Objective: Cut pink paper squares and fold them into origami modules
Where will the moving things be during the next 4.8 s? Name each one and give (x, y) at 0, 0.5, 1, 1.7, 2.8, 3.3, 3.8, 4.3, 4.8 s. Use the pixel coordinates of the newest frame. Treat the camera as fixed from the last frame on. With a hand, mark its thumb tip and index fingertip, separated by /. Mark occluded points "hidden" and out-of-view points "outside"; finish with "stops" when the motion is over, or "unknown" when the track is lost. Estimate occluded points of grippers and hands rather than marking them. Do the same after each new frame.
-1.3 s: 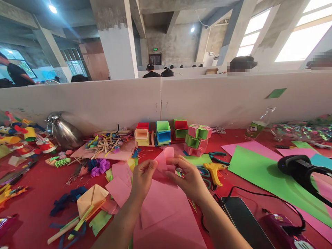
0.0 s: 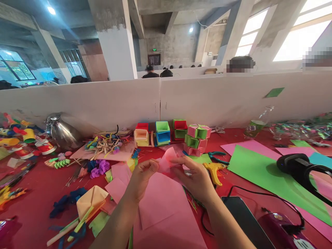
small folded pink paper square: (168, 162) (171, 165) (171, 167) (171, 166) (169, 173) (169, 175) stops
left hand: (157, 163)/(158, 171) (159, 162)/(157, 172) (159, 165)/(159, 167) (163, 168)/(166, 163) (168, 176)/(167, 167) (168, 174)/(171, 174) (165, 172)/(171, 174) (161, 169)/(169, 170) (169, 180)/(170, 169)
right hand: (175, 167)/(169, 162) (176, 167)/(173, 168) (177, 166)/(174, 162) (177, 166)/(174, 168) (175, 168)/(173, 172) (175, 171)/(174, 176) stops

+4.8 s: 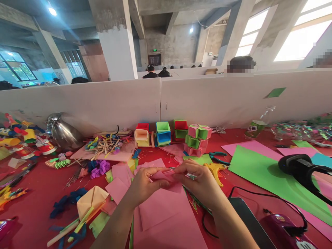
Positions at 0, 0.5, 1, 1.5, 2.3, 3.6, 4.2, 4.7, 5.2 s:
left hand: (169, 180)/(171, 170) (165, 172)/(170, 169) (164, 170)/(168, 171) (166, 174)/(172, 172) (166, 175)/(167, 175) (161, 169)/(159, 177) (156, 165)/(156, 171) (167, 174)/(161, 182) (164, 174)/(159, 182)
right hand: (174, 172)/(173, 177) (173, 173)/(173, 178) (173, 172)/(173, 177) (171, 177)/(174, 183) (172, 175)/(174, 178) (180, 169)/(187, 176) (177, 169)/(183, 175) (173, 175)/(182, 182) (177, 175)/(180, 181)

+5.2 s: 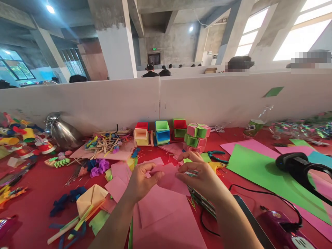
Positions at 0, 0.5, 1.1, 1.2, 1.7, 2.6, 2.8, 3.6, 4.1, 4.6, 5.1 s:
small folded pink paper square: (170, 177) (175, 178) (176, 164) (177, 163) (163, 158) (167, 165) (164, 164) (163, 167) (164, 166) (160, 168) (160, 174)
left hand: (163, 172)/(158, 180) (163, 174)/(161, 179) (159, 173)/(158, 167) (150, 165)/(156, 173) (153, 158)/(157, 169) (167, 172)/(166, 181) (166, 167)/(168, 174) (161, 164)/(170, 183) (162, 164)/(157, 172) (159, 163)/(157, 165) (166, 172)/(165, 167)
right hand: (176, 173)/(179, 179) (175, 173)/(187, 181) (182, 166)/(176, 170) (183, 165)/(175, 169) (180, 160)/(176, 159) (174, 161)/(176, 171) (169, 164)/(169, 168) (172, 161)/(169, 159) (166, 168)/(166, 163) (162, 173)/(172, 181) (165, 167)/(164, 169)

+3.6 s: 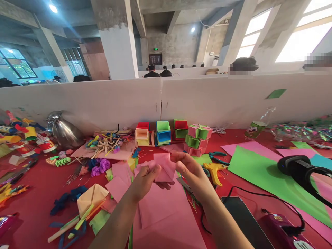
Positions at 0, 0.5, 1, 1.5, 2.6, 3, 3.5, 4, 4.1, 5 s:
small folded pink paper square: (164, 167) (166, 167) (162, 169) (161, 174) (169, 171) (167, 172) (170, 172) (170, 172) (167, 166) (163, 167)
left hand: (162, 165)/(171, 184) (163, 165)/(158, 172) (160, 164)/(159, 166) (167, 173)/(166, 168) (169, 171)/(171, 174) (166, 167)/(161, 179) (166, 166)/(163, 176) (166, 169)/(165, 172) (166, 170)/(160, 160) (160, 167)/(161, 172)
right hand: (173, 162)/(170, 160) (167, 169)/(167, 164) (164, 174)/(173, 182) (166, 168)/(166, 170) (174, 163)/(174, 169) (173, 163)/(174, 173) (173, 161)/(177, 173) (176, 160)/(177, 171) (177, 159)/(178, 169) (169, 164)/(176, 170)

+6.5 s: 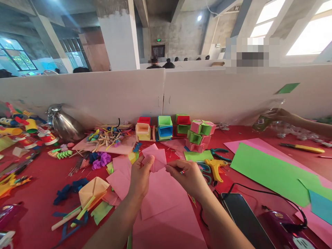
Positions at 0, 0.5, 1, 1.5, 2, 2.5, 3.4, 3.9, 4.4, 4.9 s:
small folded pink paper square: (155, 158) (154, 158) (156, 159) (161, 163) (163, 190) (161, 215) (161, 211) stops
left hand: (153, 154)/(155, 154) (156, 156)/(155, 155) (158, 158)/(154, 165) (159, 160)/(158, 167) (159, 187)/(159, 184) (161, 234)/(162, 220) (162, 230)/(162, 222) (160, 223)/(161, 218) (158, 220)/(158, 220) (155, 211)/(155, 214)
right hand: (167, 166)/(165, 172) (167, 166)/(165, 173) (165, 167)/(167, 176) (164, 169)/(168, 171) (166, 184)/(168, 192) (171, 233)/(164, 218) (168, 219)/(165, 221) (168, 221)/(164, 218) (167, 218)/(167, 217) (168, 211)/(168, 215)

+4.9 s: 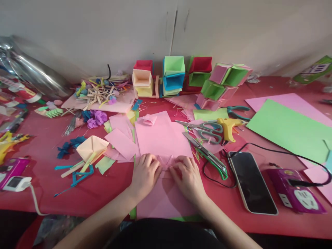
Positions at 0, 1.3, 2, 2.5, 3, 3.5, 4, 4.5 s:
small folded pink paper square: (165, 165) (164, 170) (171, 172) (169, 178) (171, 181) (170, 181) (172, 185) (170, 176)
left hand: (160, 166)/(159, 168) (160, 189)/(164, 162) (168, 168)/(168, 172) (170, 171)/(170, 173) (167, 170)/(170, 176) (172, 177)/(175, 176) (171, 183)/(174, 187) (170, 172)/(170, 176)
right hand: (172, 167)/(172, 170) (170, 176)/(168, 177) (172, 167)/(174, 172) (176, 174)/(166, 173) (183, 179)/(168, 178) (174, 177)/(170, 176) (175, 182)/(173, 188) (173, 171)/(171, 177)

